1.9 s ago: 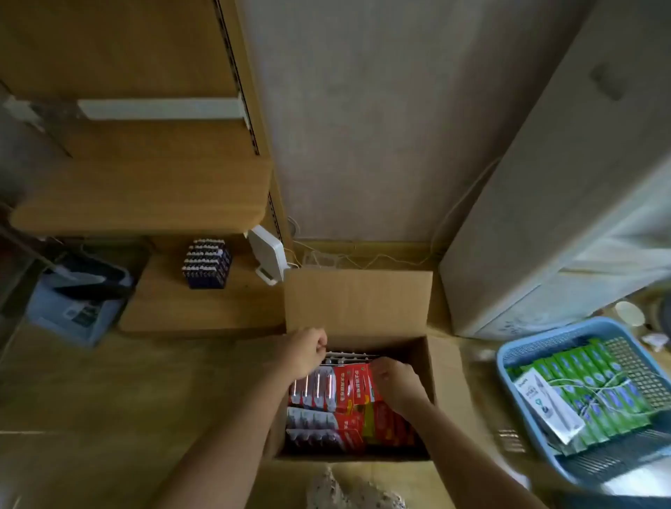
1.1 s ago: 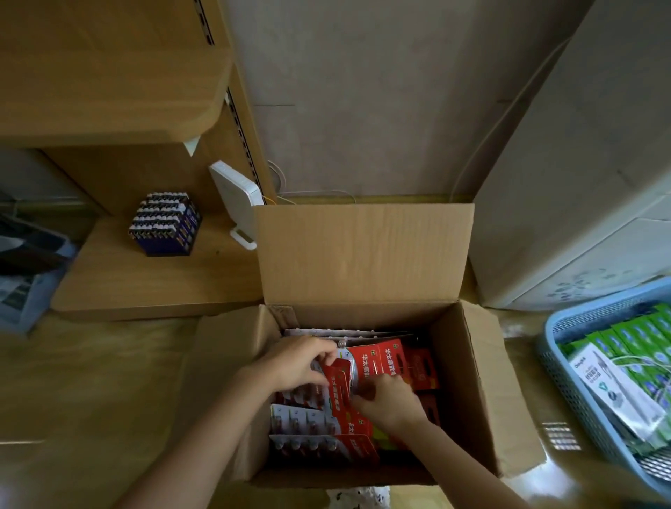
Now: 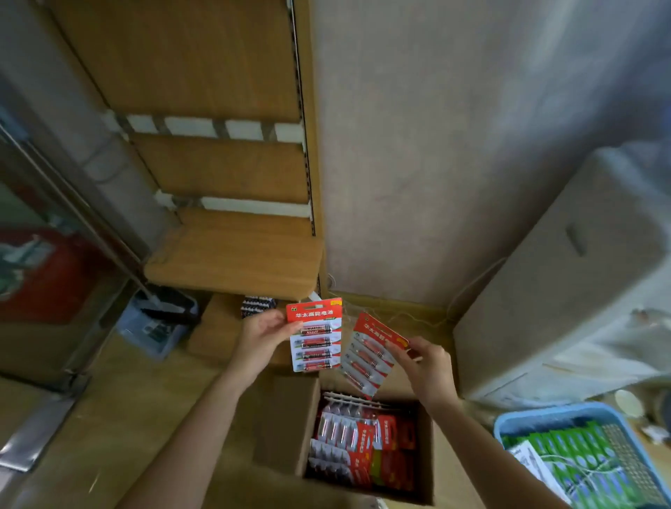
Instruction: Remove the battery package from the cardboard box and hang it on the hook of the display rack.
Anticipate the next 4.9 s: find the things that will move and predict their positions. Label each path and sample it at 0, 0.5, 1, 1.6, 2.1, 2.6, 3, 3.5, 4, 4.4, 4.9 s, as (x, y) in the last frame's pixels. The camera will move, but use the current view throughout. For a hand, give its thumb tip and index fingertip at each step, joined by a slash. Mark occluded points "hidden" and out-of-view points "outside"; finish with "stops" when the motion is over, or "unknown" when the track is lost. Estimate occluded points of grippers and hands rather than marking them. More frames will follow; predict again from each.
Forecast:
red and white battery pack: (316, 335) (54, 90) outside outside outside outside outside (25, 13) (48, 3) (63, 10) (63, 10)
red and white battery pack: (372, 354) (244, 120) (39, 76) (18, 50) (54, 19) (63, 9) (71, 16) (119, 20) (147, 13) stops
left hand: (302, 327)/(302, 324) (19, 54)/(32, 69) outside outside outside outside outside outside outside (24, 62)/(34, 58) (122, 151)/(134, 150)
right hand: (387, 344)/(389, 349) (275, 37)/(278, 65) outside/(71, 29) outside/(41, 8) outside outside outside outside outside (179, 75)/(190, 72) (241, 176)/(246, 172)

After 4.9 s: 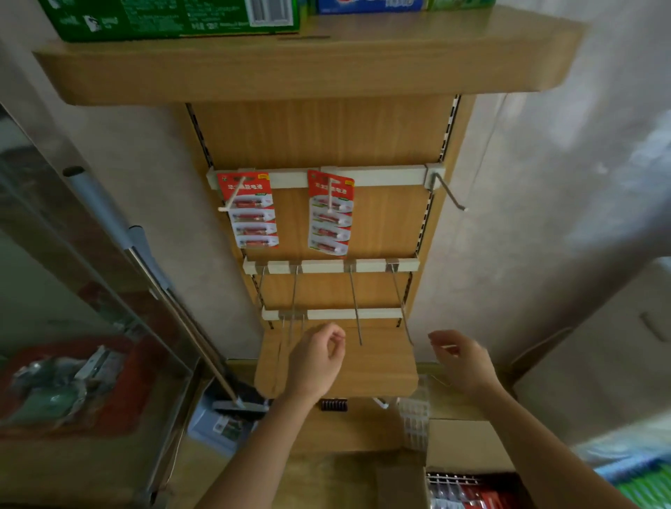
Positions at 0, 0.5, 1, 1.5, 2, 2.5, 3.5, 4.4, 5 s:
red and white battery pack: hidden outside outside outside (472, 502) (505, 443) (254, 315) (227, 254) (244, 229)
red and white battery pack: hidden outside outside outside (510, 504) (605, 457) (336, 318) (324, 242) (335, 222)
left hand: (343, 335)/(345, 329) (455, 422)/(454, 422) (464, 484)/(465, 484) outside (465, 502)/(460, 505) (484, 435)/(486, 432) (243, 311)/(252, 302) (213, 251)/(221, 241) (232, 223)/(239, 219)
right hand: (435, 342)/(429, 332) (555, 425)/(538, 415) (510, 480)/(502, 478) outside (510, 486)/(510, 487) (576, 406)/(570, 406) (350, 282)/(351, 288) (342, 206)/(340, 211) (344, 186)/(349, 190)

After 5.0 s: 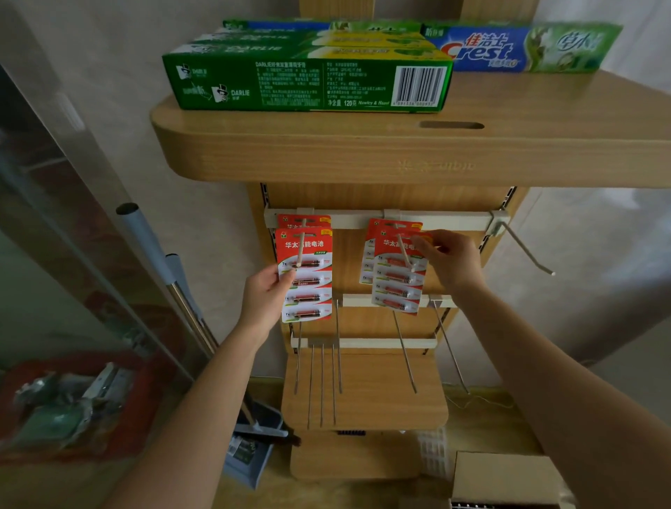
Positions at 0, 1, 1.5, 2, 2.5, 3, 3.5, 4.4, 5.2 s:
red and white battery pack: (305, 274) (303, 240) stops
red and white battery pack: (399, 270) (389, 241) stops
red and white battery pack: hidden hidden hidden outside outside outside outside (553, 488) (327, 359)
red and white battery pack: outside outside outside outside outside outside outside (635, 475) (422, 353)
left hand: (294, 269)/(302, 265) (400, 370)/(399, 367) (547, 508)/(543, 508) outside outside outside/(476, 508) outside (537, 486)/(545, 486) (309, 353)/(319, 349)
right hand: (413, 235)/(414, 237) (491, 381)/(478, 366) outside/(609, 501) outside outside outside outside (642, 452)/(629, 452) (435, 314)/(424, 313)

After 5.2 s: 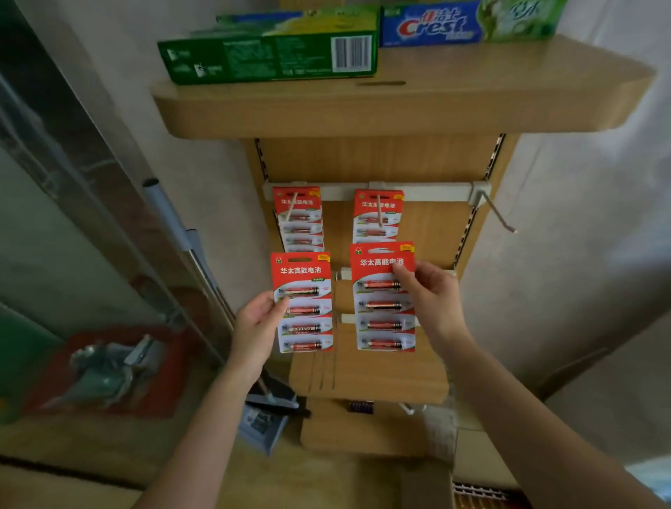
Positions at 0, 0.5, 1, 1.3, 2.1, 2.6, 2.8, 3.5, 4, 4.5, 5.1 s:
red and white battery pack: (303, 301) (293, 274) (290, 267) (292, 262) (299, 230) (296, 217) stops
red and white battery pack: (384, 297) (381, 265) (375, 234) (377, 231) (375, 224) stops
red and white battery pack: hidden hidden hidden hidden hidden outside outside outside outside outside (482, 483)
left hand: (289, 296)/(297, 293) (276, 268)/(282, 264) (270, 261)/(277, 257) (272, 254)/(280, 249) (284, 227)/(287, 226) (383, 315)/(382, 303) (459, 378)/(458, 368) (513, 508)/(515, 508) outside outside/(493, 507) (485, 476)/(482, 473)
right hand: (395, 263)/(389, 264) (393, 235)/(389, 239) (386, 212)/(387, 216) (391, 218)/(400, 210) (402, 262)/(398, 252) (469, 328)/(460, 316) (538, 388)/(525, 378) outside/(559, 508) outside outside outside/(535, 508)

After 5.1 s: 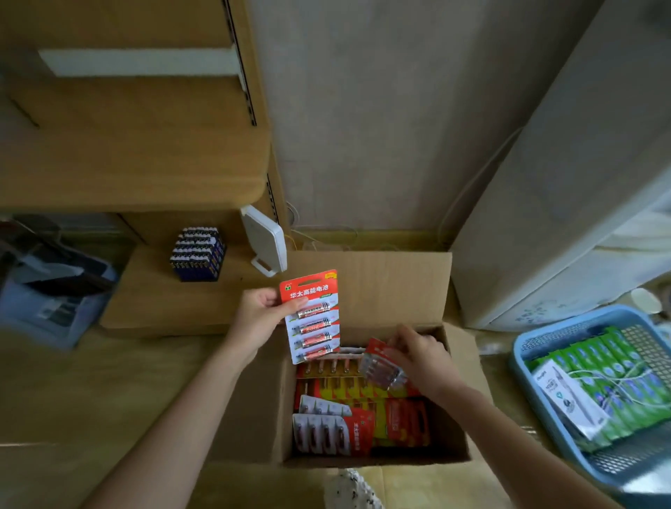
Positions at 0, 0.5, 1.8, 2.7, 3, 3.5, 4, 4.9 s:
red and white battery pack: (312, 317) outside hidden hidden hidden outside stops
red and white battery pack: (385, 364) outside hidden hidden outside outside stops
left hand: (306, 300)/(304, 299) outside unknown
right hand: (384, 347)/(391, 343) outside unknown

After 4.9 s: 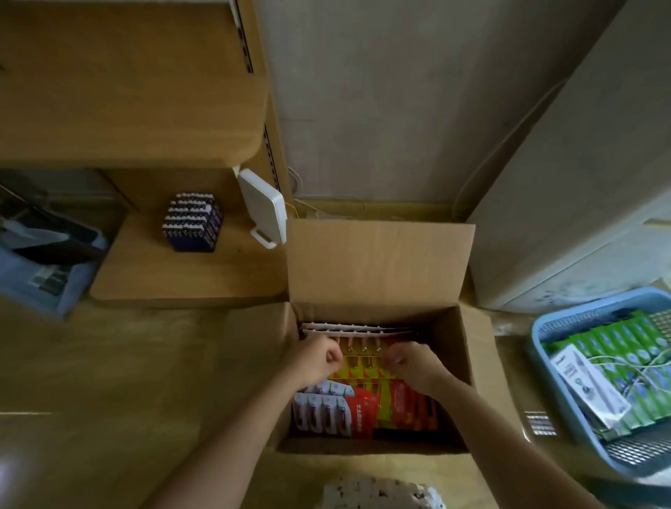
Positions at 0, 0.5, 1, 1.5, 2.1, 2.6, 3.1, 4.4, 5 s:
red and white battery pack: (331, 389) (340, 396) (339, 341) (295, 252) hidden hidden hidden outside outside
red and white battery pack: (334, 414) (334, 414) (334, 398) (402, 297) hidden hidden hidden outside outside
left hand: (342, 363)/(344, 362) (340, 402)/(339, 394) (337, 339)/(330, 335) (274, 239)/(274, 230) unknown
right hand: (386, 360)/(378, 360) (377, 398)/(374, 396) (365, 390)/(368, 384) (424, 214)/(427, 205) unknown

